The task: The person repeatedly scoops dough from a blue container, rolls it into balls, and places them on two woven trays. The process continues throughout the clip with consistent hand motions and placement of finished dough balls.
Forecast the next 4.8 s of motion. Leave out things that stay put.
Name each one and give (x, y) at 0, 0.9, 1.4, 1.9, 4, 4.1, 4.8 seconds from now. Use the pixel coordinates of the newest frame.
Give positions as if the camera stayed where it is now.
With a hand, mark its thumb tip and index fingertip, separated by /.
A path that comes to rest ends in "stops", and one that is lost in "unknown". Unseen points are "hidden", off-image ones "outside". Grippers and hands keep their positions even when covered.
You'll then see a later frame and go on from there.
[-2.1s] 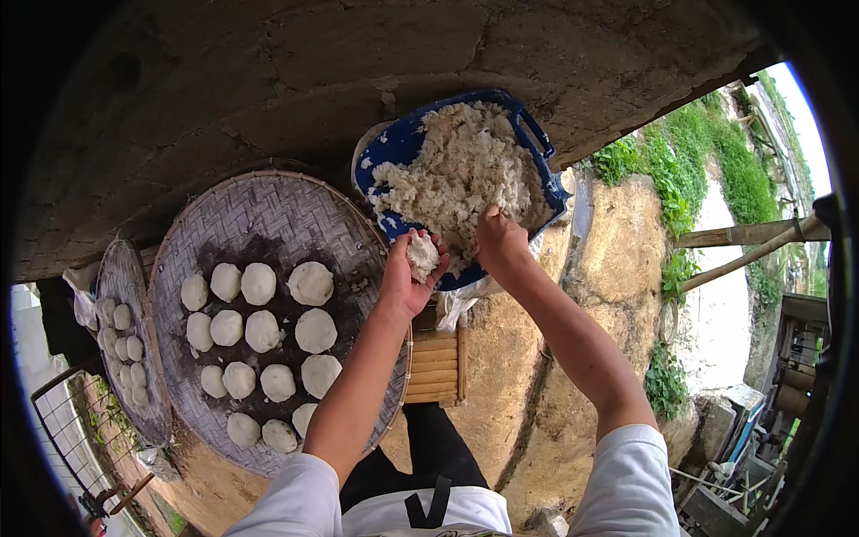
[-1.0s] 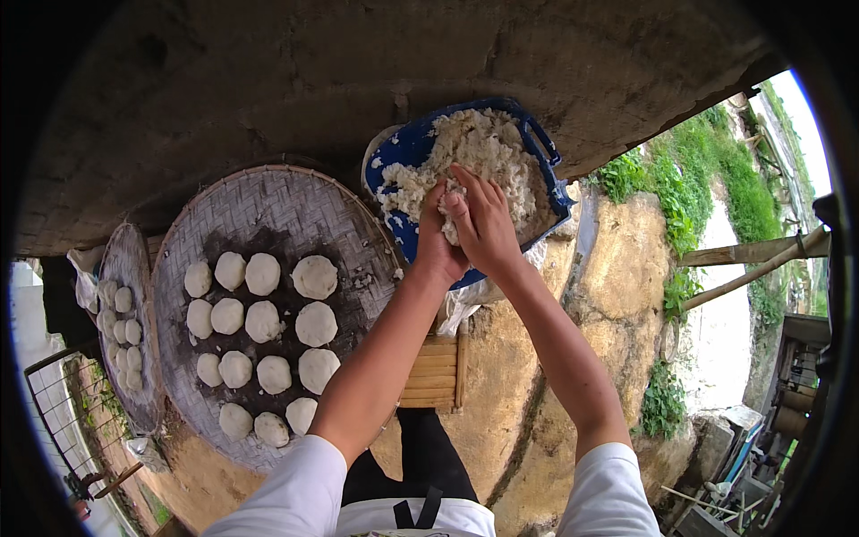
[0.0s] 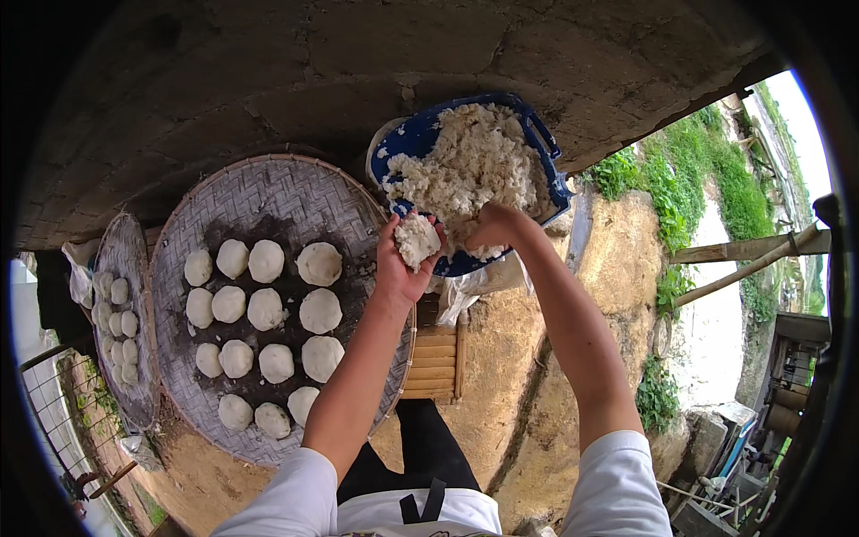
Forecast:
white dough ball: (416, 239) (480, 196) (487, 219) (324, 413) (82, 421) (81, 423) (98, 363)
left hand: (394, 215)/(415, 211) (455, 160)/(474, 167) (436, 181)/(482, 176) (215, 344)/(297, 300) (69, 413)/(76, 399) (66, 409)/(74, 395) (87, 351)/(98, 350)
right hand: (472, 246)/(486, 234) (500, 168)/(488, 171) (553, 213)/(521, 189) (372, 381)/(329, 313) (73, 408)/(74, 402) (71, 411)/(71, 401) (95, 357)/(104, 352)

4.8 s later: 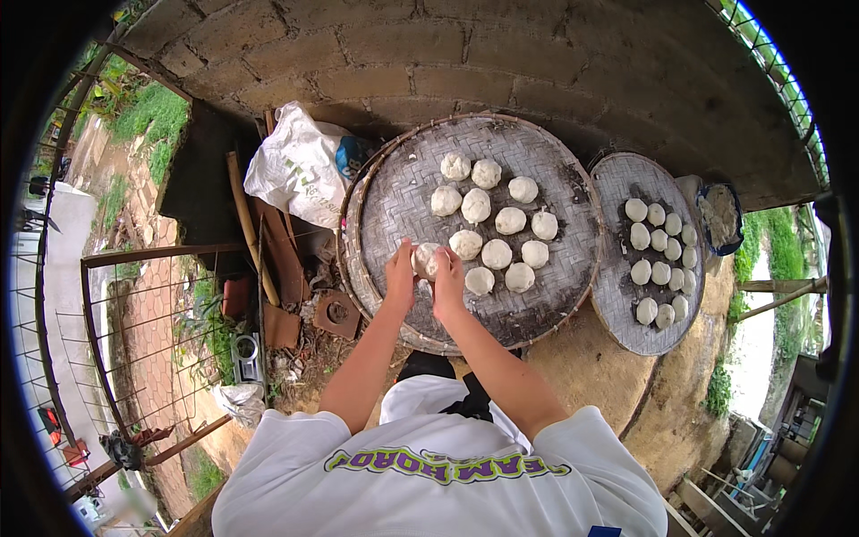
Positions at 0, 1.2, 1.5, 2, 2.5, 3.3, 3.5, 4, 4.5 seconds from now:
white dough ball: (427, 260) (437, 238) stops
white dough ball: hidden hidden hidden hidden hidden hidden hidden (722, 232) (701, 238)
left hand: (410, 240)/(419, 244) (427, 289)/(419, 275) (414, 382)/(410, 374) (562, 357)/(556, 358) (627, 336)/(622, 338) (635, 379)/(627, 378) (658, 351)/(648, 352) (716, 221)/(715, 226) (700, 222)/(699, 227)
right hand: (440, 250)/(438, 250) (554, 405)/(546, 404) (558, 457)/(553, 458) (627, 418)/(624, 416) (708, 331)/(707, 326) (694, 245)/(694, 239) (695, 251)/(694, 244) (729, 231)/(726, 222) (710, 242)/(710, 240)

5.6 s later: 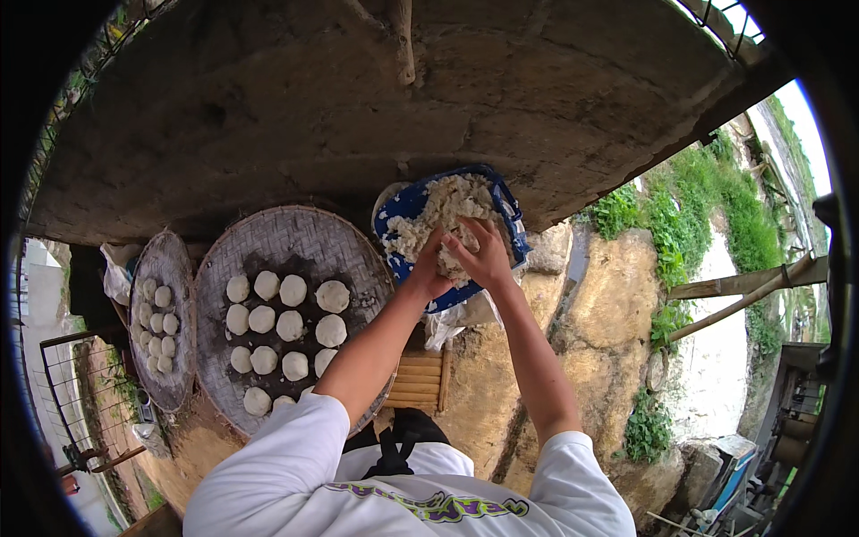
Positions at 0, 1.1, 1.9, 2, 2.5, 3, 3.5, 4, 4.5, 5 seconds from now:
white dough ball: (455, 255) (456, 258) (453, 256) (448, 256) (390, 288) (233, 449) (186, 476) (148, 418) (131, 393) (125, 389)
left hand: (439, 228)/(457, 232) (443, 237)/(452, 238) (438, 239)/(446, 238) (420, 237)/(437, 236) (357, 259)/(403, 257) (199, 432)/(217, 414) (162, 473)/(170, 456) (131, 417)/(136, 405) (116, 383)/(122, 371) (108, 366)/(119, 363)
right hand: (452, 243)/(461, 221) (451, 252)/(459, 227) (469, 242)/(471, 225) (477, 241)/(479, 224) (383, 265)/(378, 263) (208, 442)/(211, 433) (166, 468)/(169, 465) (135, 406)/(136, 404) (121, 376)/(123, 373) (113, 375)/(117, 368)

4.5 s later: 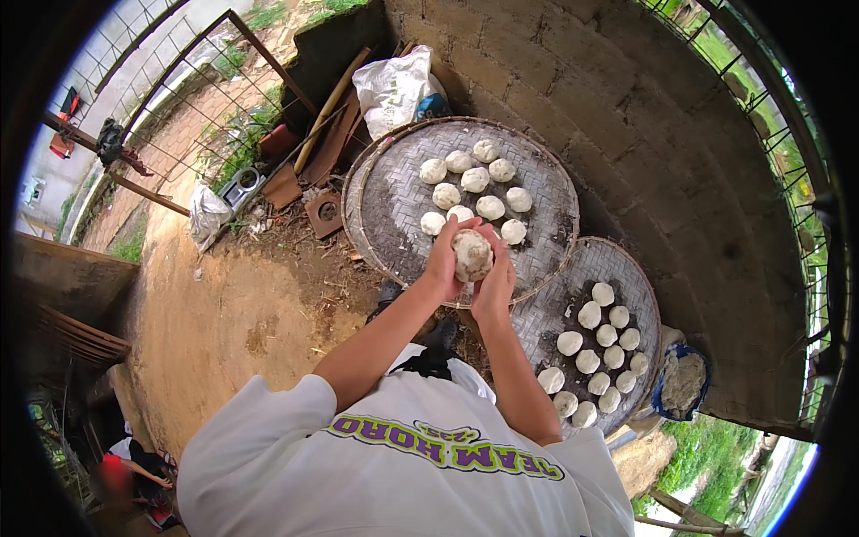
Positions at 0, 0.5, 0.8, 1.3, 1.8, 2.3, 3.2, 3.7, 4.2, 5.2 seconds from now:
white dough ball: (471, 255) (455, 235) (457, 221) (461, 210) (475, 215) (478, 218) (456, 211) (471, 210) (471, 209) (448, 175)
left hand: (450, 214)/(480, 220) (462, 187)/(487, 209) (459, 181)/(481, 195) (466, 172)/(490, 190) (475, 159)/(497, 178) (462, 155)/(487, 172) (458, 166)/(486, 189) (474, 153)/(498, 177) (468, 150)/(491, 173) (452, 128)/(488, 150)
right hand: (504, 237)/(487, 227) (487, 217)/(481, 209) (492, 214)/(485, 204) (494, 211)/(494, 196) (517, 212)/(501, 195) (516, 226)/(497, 201) (498, 222)/(497, 206) (514, 208)/(505, 188) (503, 215)/(495, 196) (489, 180)/(490, 161)

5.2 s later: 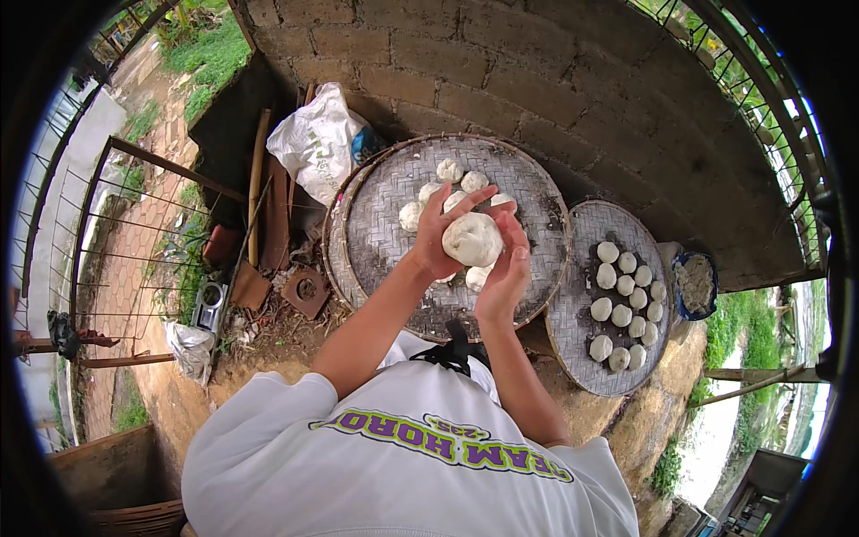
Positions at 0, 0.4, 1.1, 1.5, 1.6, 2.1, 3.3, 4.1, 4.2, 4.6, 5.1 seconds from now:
white dough ball: (472, 240) (483, 250) (487, 255) (485, 253) (492, 238) (468, 231) (417, 291) (403, 252) stops
left hand: (453, 187)/(493, 194) (459, 190)/(491, 199) (465, 192)/(497, 201) (460, 194)/(487, 211) (448, 195)/(477, 205) (437, 193)/(467, 198) (406, 269)/(415, 274) (397, 244)/(397, 241) (397, 244)/(393, 239) (401, 243)/(389, 236) (439, 320)/(430, 308)
right hand: (526, 236)/(505, 207) (528, 233)/(500, 209) (537, 236)/(514, 208) (526, 228)/(500, 208) (528, 224)/(500, 205) (520, 249)/(503, 206) (436, 274)/(429, 269) (414, 262)/(418, 258) (413, 267)/(417, 264) (483, 338)/(467, 339) (542, 467)/(540, 467)

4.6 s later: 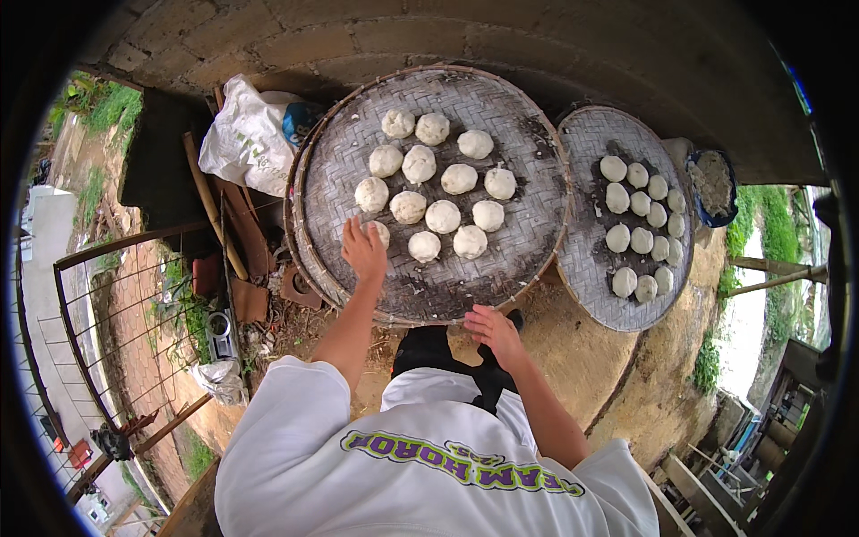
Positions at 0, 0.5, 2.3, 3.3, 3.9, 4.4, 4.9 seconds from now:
loose clump of dough: hidden hidden (688, 176) (695, 181) (693, 184) (700, 197) (701, 200)
left hand: (370, 225)/(356, 219) (438, 299)/(424, 288) (637, 336)/(630, 334) (647, 319)/(640, 314) (660, 304)/(655, 300) (669, 293)/(664, 289) (682, 274)/(677, 271)
right hand: (491, 309)/(475, 309) (582, 406)/(581, 405) (683, 173)/(682, 167) (694, 179)/(692, 177) (688, 175)/(687, 172) (697, 194)/(696, 190) (697, 200)/(697, 197)

